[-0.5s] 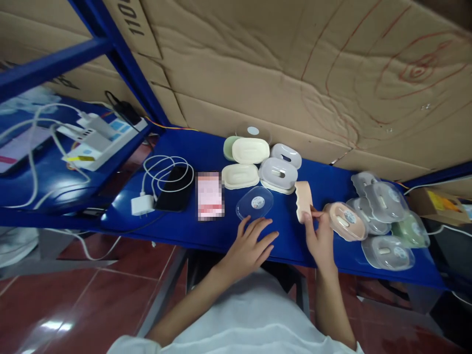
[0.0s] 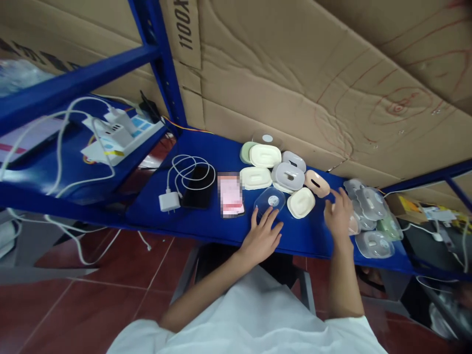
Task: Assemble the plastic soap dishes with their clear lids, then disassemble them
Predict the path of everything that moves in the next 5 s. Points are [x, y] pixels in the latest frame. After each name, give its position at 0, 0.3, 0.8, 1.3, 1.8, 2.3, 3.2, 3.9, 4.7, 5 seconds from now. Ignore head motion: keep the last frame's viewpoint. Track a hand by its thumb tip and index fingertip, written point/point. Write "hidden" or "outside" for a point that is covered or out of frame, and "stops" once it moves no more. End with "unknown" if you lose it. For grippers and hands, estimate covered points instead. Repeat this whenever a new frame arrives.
peach soap dish: [353, 224] [353, 224] [353, 224] [322, 197] [312, 186] stops
clear plastic lid: [354, 221] [340, 214] [334, 199] [334, 193] stops
gray soap dish: [375, 246] [375, 246] [375, 246] [375, 246] [375, 246] [343, 233] [339, 225] [331, 213] [333, 208] [333, 207]
clear plastic lid: [376, 244] [376, 244] [376, 244] [376, 244] [376, 244] [344, 231] [340, 225] [330, 214] [336, 184] [317, 169]
left hand: [281, 233]/[283, 223] [282, 235]/[283, 227] [281, 234]/[282, 228] [278, 235]/[282, 230] [275, 227]/[279, 219] [275, 227]/[278, 220] [274, 229]/[278, 223] [270, 217]/[275, 215] stops
right hand: [329, 201]/[331, 193] [339, 227]/[351, 214] [334, 212]/[340, 203] [325, 206]/[326, 198] [367, 228]/[382, 222] [336, 235]/[349, 232] [331, 233]/[346, 228] [327, 223]/[337, 217] [335, 197]/[338, 189] [328, 212]/[333, 201]

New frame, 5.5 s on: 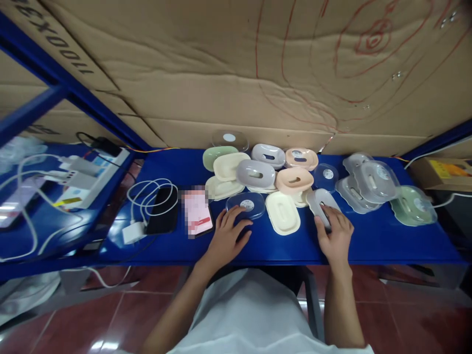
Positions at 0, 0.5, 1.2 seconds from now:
gray soap dish: [322, 206] [316, 196] [289, 153]
right hand: [318, 217]/[321, 206] [308, 210]/[311, 199] [366, 197]/[399, 182]

